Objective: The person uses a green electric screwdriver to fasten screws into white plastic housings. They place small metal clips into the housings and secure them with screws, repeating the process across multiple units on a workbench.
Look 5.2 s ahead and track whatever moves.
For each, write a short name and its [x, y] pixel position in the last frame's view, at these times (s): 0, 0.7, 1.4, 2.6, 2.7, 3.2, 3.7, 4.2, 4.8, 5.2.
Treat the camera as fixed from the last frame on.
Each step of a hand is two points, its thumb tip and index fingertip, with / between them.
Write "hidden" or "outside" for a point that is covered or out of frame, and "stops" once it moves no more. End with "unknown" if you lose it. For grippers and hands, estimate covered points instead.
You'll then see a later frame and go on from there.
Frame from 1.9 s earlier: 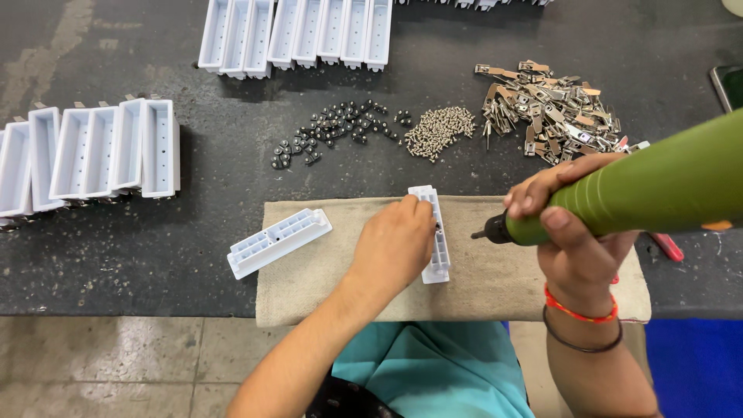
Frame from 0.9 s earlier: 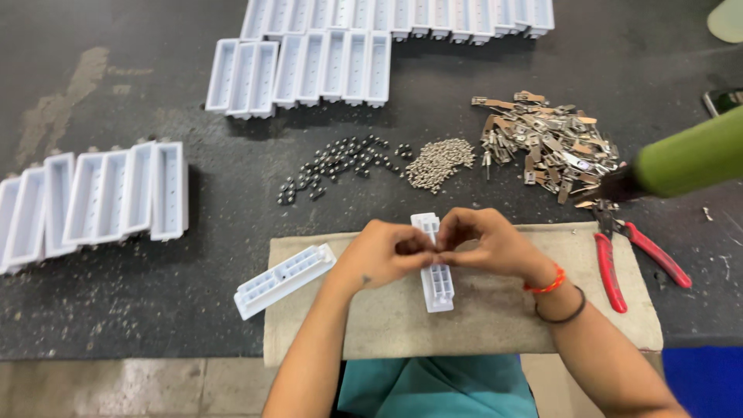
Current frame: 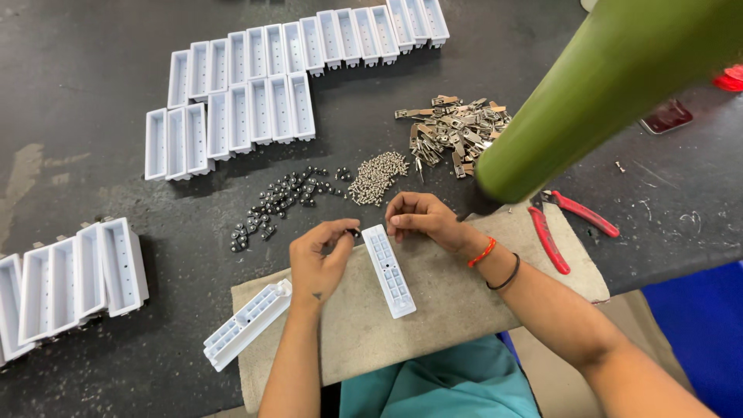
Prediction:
small black clip with screws: [354, 232] [348, 222] [365, 241] [376, 248] [377, 246] [371, 246] [370, 245] [373, 243] [374, 241] [372, 233]
left hand: [346, 236]/[350, 222] [352, 225]/[345, 219] [368, 247]/[362, 239] [381, 253]/[374, 241] [381, 253]/[373, 242] [375, 253]/[367, 243] [371, 251]/[365, 241] [375, 248]/[370, 241] [377, 247]/[371, 238] [374, 240]/[369, 231]
right hand: [394, 219]/[389, 219] [397, 222]/[392, 222] [403, 236]/[398, 238] [416, 237]/[410, 237] [416, 237]/[410, 238] [408, 239]/[404, 241] [402, 237]/[399, 239] [406, 233]/[401, 235] [409, 231]/[404, 232] [408, 223]/[404, 226]

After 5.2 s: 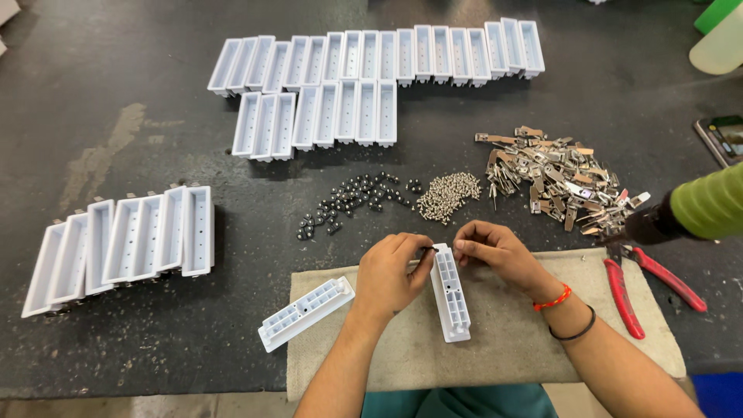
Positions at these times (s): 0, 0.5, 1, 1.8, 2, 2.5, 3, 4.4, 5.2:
green electric screwdriver: [705, 207] [705, 207] [705, 207] [702, 185] [714, 199] [646, 216] [611, 217] [598, 217] [580, 226]
small black clip with screws: [430, 247] [426, 239] [427, 238] [410, 221] [425, 238] [446, 278] [450, 281] [456, 284] [456, 284]
left hand: [430, 255]/[427, 244] [427, 243]/[425, 234] [428, 243]/[426, 233] [408, 227]/[408, 215] [422, 244]/[420, 230] [444, 284]/[441, 275] [444, 290]/[448, 281] [469, 319]/[437, 258] [479, 331]/[442, 256]
right hand: [462, 244]/[455, 246] [457, 227]/[451, 231] unknown

